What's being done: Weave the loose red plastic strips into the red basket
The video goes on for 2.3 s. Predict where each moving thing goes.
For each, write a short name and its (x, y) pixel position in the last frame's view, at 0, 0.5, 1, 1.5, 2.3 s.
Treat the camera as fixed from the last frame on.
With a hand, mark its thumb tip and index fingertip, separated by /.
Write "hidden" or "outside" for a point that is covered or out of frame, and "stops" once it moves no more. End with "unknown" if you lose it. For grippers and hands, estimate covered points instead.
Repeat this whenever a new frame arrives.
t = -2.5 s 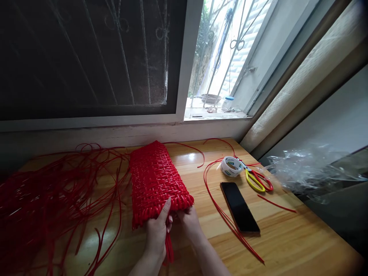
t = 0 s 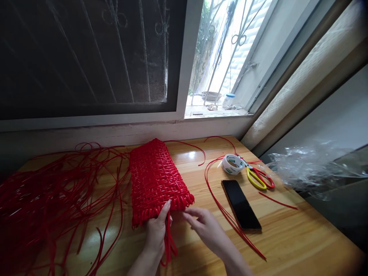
left hand: (170, 202)/(168, 212) (171, 201)/(169, 206) (170, 203)/(166, 197) (171, 201)/(167, 195) (173, 203)/(172, 198)
right hand: (181, 214)/(178, 211) (178, 179)/(176, 182) (183, 177)/(176, 169) (182, 189)/(172, 188) (182, 190)/(175, 195)

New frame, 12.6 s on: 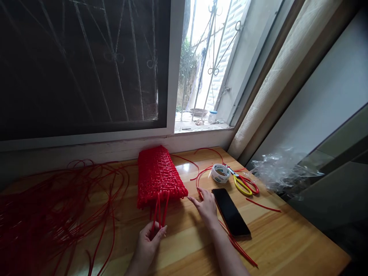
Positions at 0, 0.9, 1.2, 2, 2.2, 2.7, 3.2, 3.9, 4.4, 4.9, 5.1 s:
single red plastic strip: hidden hidden hidden hidden hidden hidden hidden (78, 161) (125, 156) (158, 184) (169, 191)
bunch of long red plastic strips: (202, 198) (193, 196) (201, 197) (193, 199) (191, 198) (202, 195) (198, 196) (197, 194) (198, 194) (202, 195) (201, 196)
right hand: (191, 196)/(196, 189) (194, 194)/(192, 195) (199, 193)/(199, 195) (192, 199)/(188, 198) (191, 200)/(187, 199) (201, 194)/(201, 197) (196, 195)/(196, 198) (196, 194)/(195, 197) (196, 194)/(195, 197) (202, 188)/(199, 188) (199, 191)/(198, 188)

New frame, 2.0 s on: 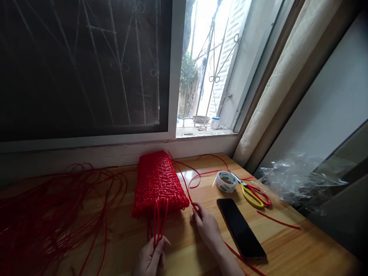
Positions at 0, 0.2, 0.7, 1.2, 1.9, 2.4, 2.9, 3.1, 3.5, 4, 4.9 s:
single red plastic strip: hidden hidden hidden hidden (73, 162) (122, 156) (156, 188) (168, 197) (194, 223) (204, 227) (192, 216)
bunch of long red plastic strips: (195, 209) (194, 207) (207, 205) (202, 206) (201, 203) (201, 203) (204, 204) (203, 205) (199, 211) stops
left hand: (164, 240)/(169, 247) (164, 239)/(170, 248) (166, 238)/(170, 248) (113, 219)/(121, 207) (60, 142)/(62, 144) (127, 156)/(127, 158) (160, 190)/(159, 192) (170, 203)/(171, 199) (195, 235)/(200, 237) (184, 232)/(189, 228) (171, 225)/(179, 220)
right hand: (195, 210)/(190, 208) (193, 211)/(189, 210) (205, 203)/(204, 207) (199, 205)/(200, 209) (199, 203)/(199, 207) (199, 204)/(198, 207) (205, 196)/(202, 196) (202, 199)/(201, 196) (201, 205)/(198, 208) (214, 207)/(211, 207) (196, 206)/(197, 208)

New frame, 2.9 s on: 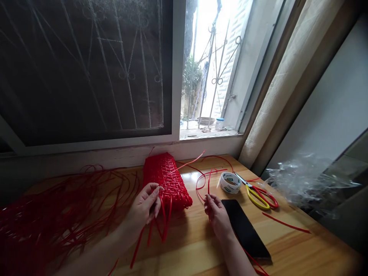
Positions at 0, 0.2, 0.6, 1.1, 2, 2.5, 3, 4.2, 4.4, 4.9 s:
single red plastic strip: (159, 186) (170, 194) (196, 221) (205, 225) (195, 214) (210, 198) (190, 211) (186, 218) (187, 221) (193, 236)
bunch of long red plastic strips: (208, 204) (206, 205) (202, 210) stops
left hand: (163, 188)/(163, 190) (172, 199)/(173, 197) (196, 232)/(202, 234) (187, 229)/(192, 225) (175, 223)/(183, 219) (191, 226)/(195, 228) (191, 213)/(185, 205) unknown
right hand: (208, 196)/(205, 197) (204, 198)/(204, 196) (202, 204)/(201, 207) (214, 206)/(212, 206) (198, 205)/(200, 207) (210, 201)/(212, 209) (193, 226)/(191, 223) (187, 210)/(182, 225) (180, 216)/(176, 221) (181, 213)/(173, 210)

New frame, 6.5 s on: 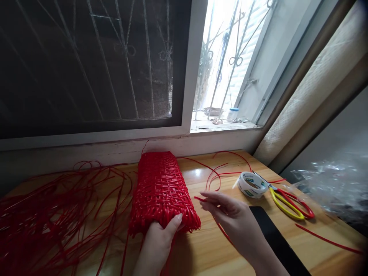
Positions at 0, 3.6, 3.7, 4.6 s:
single red plastic strip: (206, 201) (222, 199) (222, 200) (234, 205)
left hand: (184, 214)/(181, 214) (196, 225)/(187, 225) unknown
right hand: (203, 204)/(200, 198) (193, 217)/(199, 231) (192, 217)/(197, 231) (193, 216)/(192, 225)

